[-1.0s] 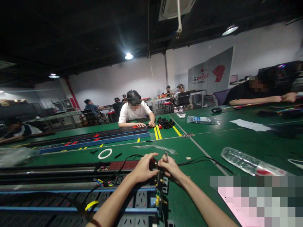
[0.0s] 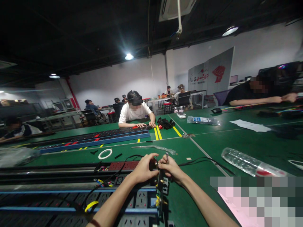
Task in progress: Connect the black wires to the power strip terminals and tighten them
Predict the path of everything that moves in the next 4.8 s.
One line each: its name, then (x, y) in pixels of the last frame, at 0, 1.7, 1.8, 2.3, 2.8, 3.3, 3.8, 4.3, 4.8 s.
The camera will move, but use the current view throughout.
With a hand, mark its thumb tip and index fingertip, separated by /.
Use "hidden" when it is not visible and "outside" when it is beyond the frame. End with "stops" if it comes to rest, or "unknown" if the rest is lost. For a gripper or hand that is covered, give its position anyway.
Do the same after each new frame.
small silver wrench: (167, 160) (173, 156) (171, 155) (172, 154) (164, 144) (162, 148) (159, 154) stops
right hand: (158, 165)/(165, 160) (168, 150)/(171, 160) (168, 151)/(168, 159) (173, 142)/(171, 151) (161, 146)/(162, 145) (163, 151)/(161, 151) (159, 155)/(157, 155) (159, 155)/(158, 155) (156, 161)/(156, 160)

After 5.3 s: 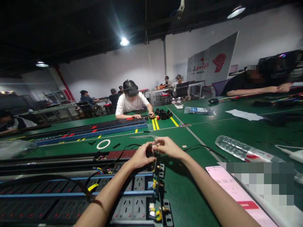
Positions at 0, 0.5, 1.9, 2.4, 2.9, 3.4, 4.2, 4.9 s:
small silver wrench: (155, 144) (159, 138) (154, 145) (159, 149) (158, 140) (154, 144) (162, 136) (155, 141)
right hand: (152, 148)/(154, 147) (154, 140)/(157, 143) (152, 149)/(153, 149) (154, 142)/(159, 148) (154, 140)/(157, 143) (152, 149)/(154, 149) (159, 137)/(160, 140) (152, 145)/(156, 147)

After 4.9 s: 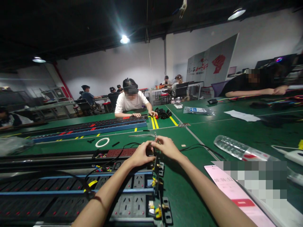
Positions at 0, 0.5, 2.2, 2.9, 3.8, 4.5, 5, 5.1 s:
small silver wrench: (155, 140) (160, 144) (162, 139) (152, 146) (162, 138) (154, 142) stops
right hand: (152, 143)/(155, 146) (156, 140)/(158, 146) (159, 137)/(161, 144) (152, 148)/(151, 150) (157, 136)/(160, 143) (153, 147)/(153, 149) stops

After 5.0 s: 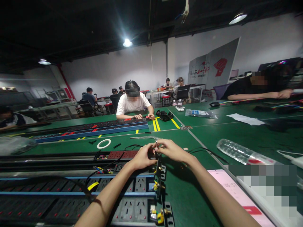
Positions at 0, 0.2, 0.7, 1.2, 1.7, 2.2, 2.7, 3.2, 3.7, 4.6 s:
small silver wrench: (156, 146) (157, 146) (160, 149) (164, 139) (155, 147) (160, 142) (165, 140) (154, 146) (153, 145) (166, 140)
right hand: (155, 149)/(153, 151) (155, 151)/(153, 152) (156, 144)/(160, 149) (161, 139)/(161, 143) (156, 151)/(155, 152) (157, 143)/(159, 147) (161, 138)/(162, 144) (155, 149)/(154, 151) (154, 148)/(153, 150) (162, 140)/(163, 145)

